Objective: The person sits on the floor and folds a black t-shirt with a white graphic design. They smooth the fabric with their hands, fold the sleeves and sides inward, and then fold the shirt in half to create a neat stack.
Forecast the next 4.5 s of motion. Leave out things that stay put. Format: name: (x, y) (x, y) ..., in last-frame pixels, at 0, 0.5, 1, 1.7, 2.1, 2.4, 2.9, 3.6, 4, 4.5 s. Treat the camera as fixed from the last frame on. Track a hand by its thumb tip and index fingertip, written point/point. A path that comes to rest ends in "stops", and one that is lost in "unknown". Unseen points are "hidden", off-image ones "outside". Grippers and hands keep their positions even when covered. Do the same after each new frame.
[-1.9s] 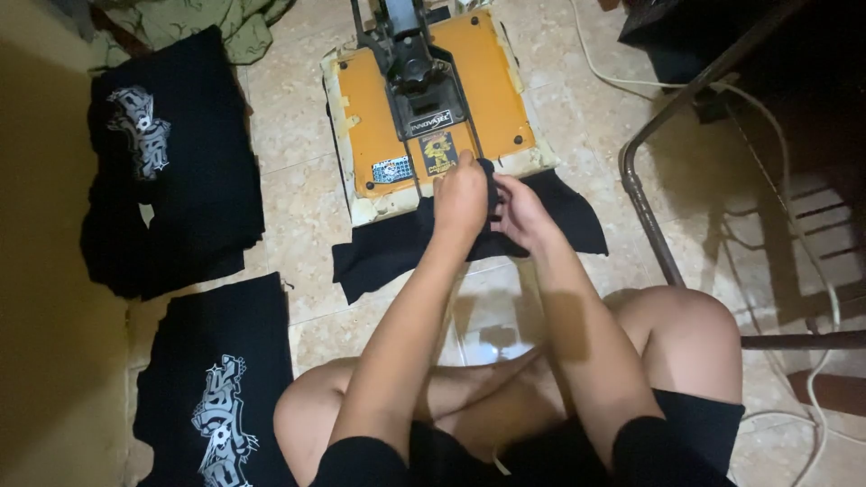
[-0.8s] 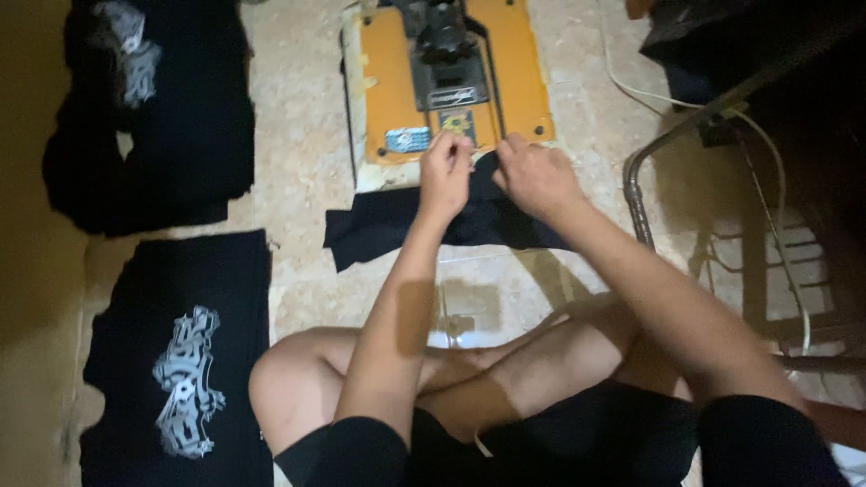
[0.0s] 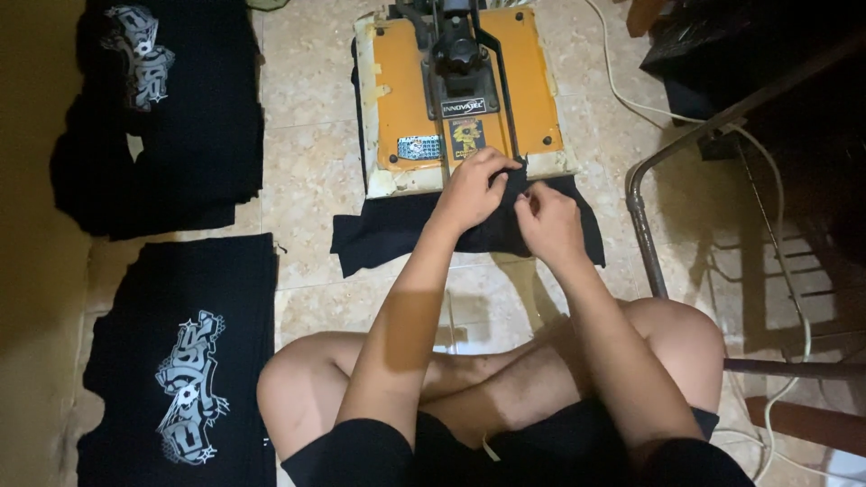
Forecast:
small black cloth grip wrap: (511, 189) (511, 190) (506, 191) (476, 200) (475, 202) (475, 207) (465, 202) stops
left hand: (505, 172)/(518, 167) (504, 175)/(524, 171) (496, 167)/(514, 170) (460, 163)/(467, 155) (463, 179)/(469, 175) (463, 174)/(470, 166) (451, 223)/(446, 181) (458, 233)/(448, 223) (458, 248)/(449, 229) (452, 240)/(450, 228)
right hand: (520, 198)/(528, 206) (508, 202)/(519, 218) (497, 215)/(508, 230) (489, 207)/(479, 188) (477, 194)/(475, 189) (462, 208)/(473, 199) (474, 224)/(475, 193) (491, 235)/(466, 185) (454, 238)/(464, 182) (456, 229)/(463, 185)

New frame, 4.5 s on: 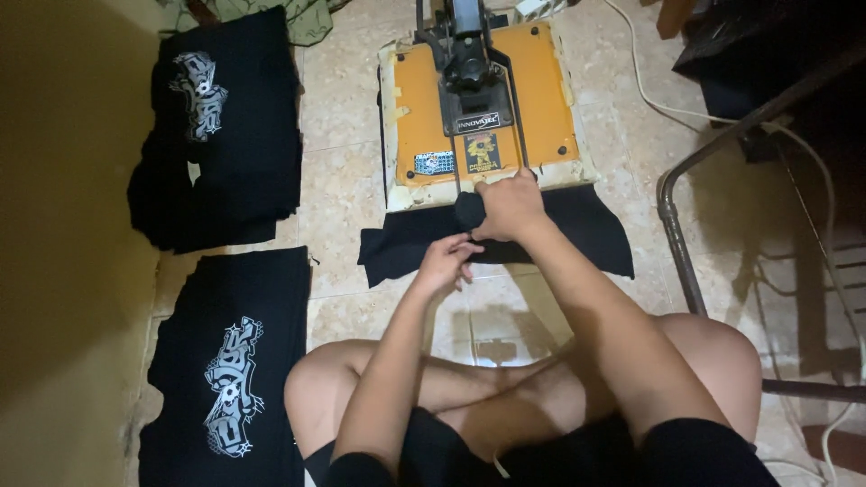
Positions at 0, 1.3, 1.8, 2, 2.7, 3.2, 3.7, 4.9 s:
plain black t-shirt panel: (498, 246) (498, 246) (478, 265) (482, 274) (506, 255) stops
small black cloth grip wrap: (474, 210) (469, 206) (468, 205) (468, 209) (481, 217) (478, 229) (477, 233) hidden
left hand: (471, 247)/(470, 236) (439, 249)/(438, 239) (433, 230)/(432, 233) (424, 229)/(429, 231) (472, 163)/(454, 173) (461, 166)/(463, 192) (454, 168)/(467, 198) (461, 150)/(462, 165)
right hand: (471, 236)/(479, 192) (487, 214)/(479, 194) (484, 213)/(479, 191) (485, 216)/(477, 190) (477, 217)/(479, 207) (476, 230)/(485, 221) (475, 239)/(484, 232) (477, 220)/(493, 207)

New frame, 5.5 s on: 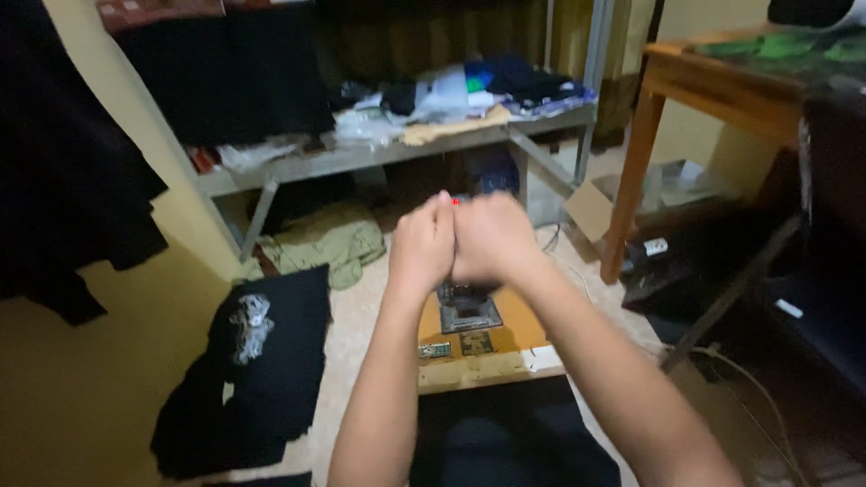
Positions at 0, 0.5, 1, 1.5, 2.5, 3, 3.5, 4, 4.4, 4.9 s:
orange heat press lid with lever: (476, 335) (463, 288) (470, 289) (470, 289) (470, 289) (470, 289) (470, 289) (470, 289) (470, 289) hidden
plain black t-shirt panel: (498, 437) (498, 437) (498, 437) (498, 437) (498, 437) (498, 437) (473, 469) (498, 383) (515, 422) outside
left hand: (447, 195)/(452, 219) (402, 81)/(399, 75) (429, 192)/(431, 194) (465, 438)/(468, 410) (470, 468)/(481, 434) outside (444, 484)/(435, 446) (401, 439)/(393, 438) (394, 461)/(378, 451) outside
right hand: (447, 253)/(462, 239) (424, 126)/(422, 67) (420, 154)/(416, 90) (504, 435)/(504, 403) (509, 455)/(493, 419) outside/(534, 484) (525, 480)/(524, 429) (561, 426)/(575, 404) (587, 455)/(593, 445) outside

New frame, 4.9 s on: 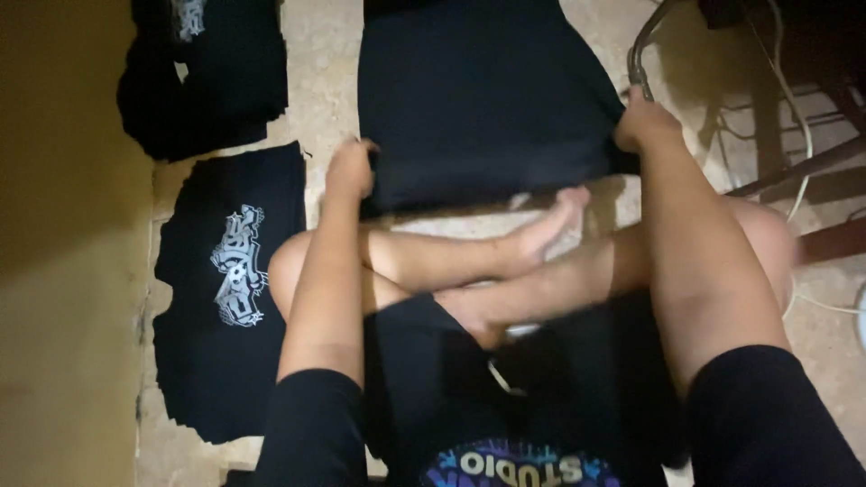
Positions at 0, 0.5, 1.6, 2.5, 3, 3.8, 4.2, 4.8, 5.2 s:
plain black t-shirt panel: (480, 101) (499, 148) (511, 155) (507, 174) (498, 176) (501, 169) stops
left hand: (358, 168)/(377, 150) (400, 230)/(397, 222) (471, 180)/(452, 157) (438, 232)/(424, 213) (401, 171)/(389, 180) (437, 138)/(433, 125) (428, 134)/(417, 113) (419, 160)/(410, 141) (416, 160)/(408, 140)
right hand: (625, 127)/(632, 99) (636, 221)/(650, 210) (521, 162)/(527, 129) (585, 146)/(611, 130) (574, 129)/(600, 131) (504, 134)/(512, 116) (538, 99)/(566, 81) (506, 140)/(516, 116) (504, 132)/(523, 104)

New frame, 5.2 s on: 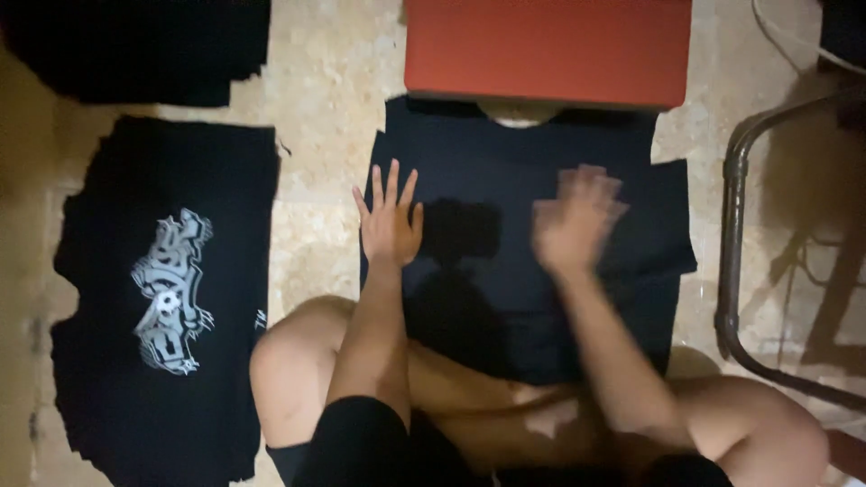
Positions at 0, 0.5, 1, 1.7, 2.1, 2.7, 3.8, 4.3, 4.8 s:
left hand: (421, 203)/(415, 171) (418, 202)/(413, 167) (412, 201)/(407, 167) (411, 198)/(405, 164) (411, 197)/(405, 163) (403, 194)/(405, 163) (411, 204)/(411, 173) (412, 204)/(411, 171) (511, 238)/(512, 200)
right hand: (540, 199)/(576, 168) (647, 218)/(684, 213) (472, 258)/(473, 216) (476, 254)/(480, 202) (594, 202)/(628, 182) (564, 190)/(595, 164) (529, 213)/(557, 183) (567, 197)/(601, 169) (512, 231)/(534, 201)

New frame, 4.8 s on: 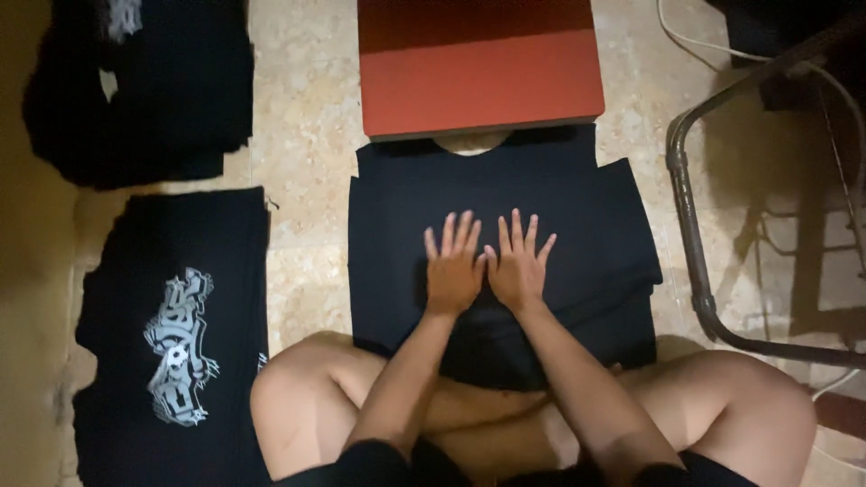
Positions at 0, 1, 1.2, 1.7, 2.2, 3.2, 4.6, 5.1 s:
left hand: (485, 254)/(480, 220) (479, 259)/(472, 223) (479, 259)/(470, 223) (478, 254)/(470, 219) (422, 200)/(413, 173) (407, 253)/(394, 230) (413, 248)/(388, 222) (410, 247)/(389, 224)
right hand: (486, 249)/(502, 218) (484, 241)/(505, 209) (547, 200)/(581, 182) (523, 213)/(557, 189) (565, 255)/(603, 244) (575, 208)/(591, 183) (551, 203)/(560, 176) (475, 258)/(464, 229)

